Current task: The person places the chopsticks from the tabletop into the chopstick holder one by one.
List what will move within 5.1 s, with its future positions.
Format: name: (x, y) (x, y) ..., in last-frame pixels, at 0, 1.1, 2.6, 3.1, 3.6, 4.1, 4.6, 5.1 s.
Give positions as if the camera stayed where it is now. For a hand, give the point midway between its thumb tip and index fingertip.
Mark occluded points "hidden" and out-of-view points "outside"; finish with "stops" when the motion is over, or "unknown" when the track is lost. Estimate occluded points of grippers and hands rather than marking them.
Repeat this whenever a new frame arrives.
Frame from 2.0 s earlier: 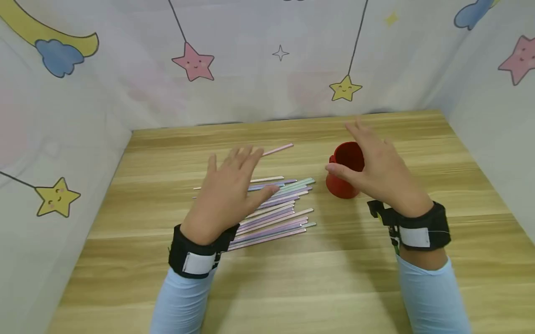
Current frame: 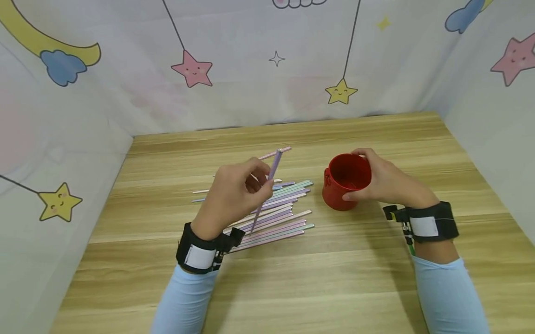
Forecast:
red chopstick holder cup: (346, 182) (345, 182) (348, 186) (350, 188) (350, 187) (350, 189) stops
purple chopstick: (266, 192) (316, 164) (335, 168) stops
pink chopstick: (261, 159) (261, 159) (251, 162) (251, 176) (254, 166) (237, 122) (275, 146) (316, 160)
left hand: (266, 180) (308, 160) (237, 173) (240, 177) (239, 167) (242, 141) (284, 150) (318, 162)

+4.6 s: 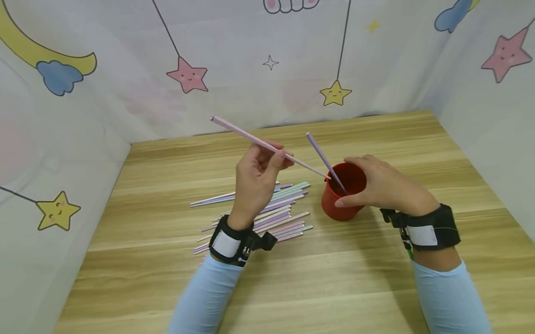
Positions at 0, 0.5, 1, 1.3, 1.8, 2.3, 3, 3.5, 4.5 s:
pink chopstick: (269, 147) (311, 160) (320, 169) (322, 170) (332, 165) stops
cream chopstick: (227, 195) (227, 195) (227, 195) (227, 195) (227, 195) (246, 190) (248, 187) (258, 156) (305, 154)
left hand: (279, 151) (313, 163) (323, 174) (318, 170) (259, 158) (242, 188) (246, 186) (254, 155) (301, 154)

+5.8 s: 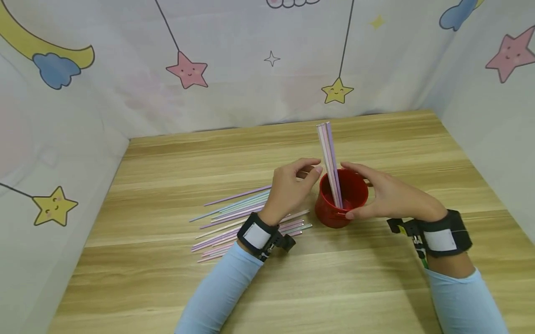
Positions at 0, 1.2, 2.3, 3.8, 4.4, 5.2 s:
purple chopstick: (248, 193) (253, 190) (271, 150) (327, 160) (340, 161) (340, 161)
left hand: (314, 165) (248, 188) (266, 154) (322, 169) (316, 166) (266, 189)

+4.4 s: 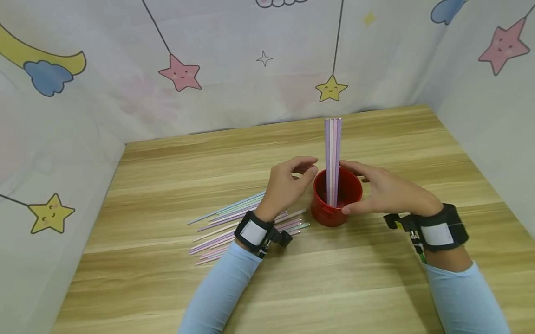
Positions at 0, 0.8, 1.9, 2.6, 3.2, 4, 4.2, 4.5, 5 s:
blue chopstick: (231, 208) (231, 208) (264, 168) (266, 160) (276, 150) (316, 164) (317, 162) (322, 158) (333, 158)
left hand: (310, 165) (262, 189) (271, 163) (249, 137) (242, 126) (306, 135) (311, 137) (317, 149) (315, 158)

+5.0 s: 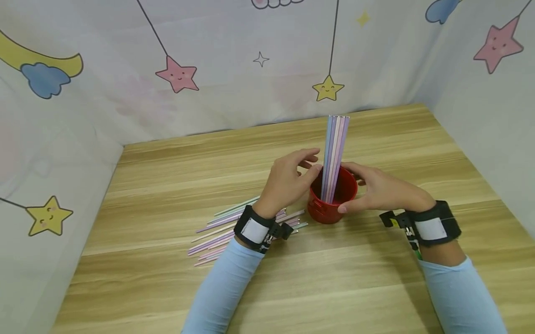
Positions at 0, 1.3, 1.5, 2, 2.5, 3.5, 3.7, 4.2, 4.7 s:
mint green chopstick: (252, 199) (277, 190) (274, 191) (269, 167) (259, 135) (315, 156) (318, 157) (330, 156) (330, 156)
left hand: (313, 158) (265, 192) (265, 192) (272, 161) (259, 138) (310, 161) (312, 163) (307, 164) (291, 165)

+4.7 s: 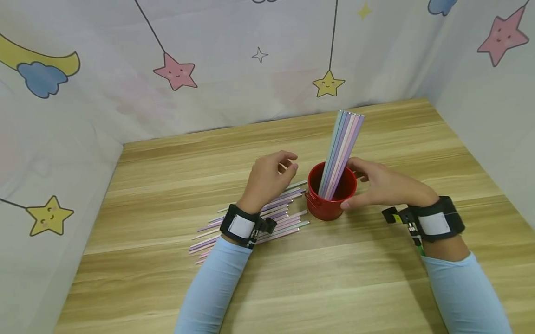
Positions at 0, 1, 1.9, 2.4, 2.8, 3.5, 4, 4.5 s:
mint green chopstick: (290, 187) (285, 189) (273, 146) (277, 146) (302, 156) (325, 154) stops
left hand: (291, 162) (278, 190) (272, 141) (271, 143) (298, 149) (312, 155) (293, 161) (285, 195)

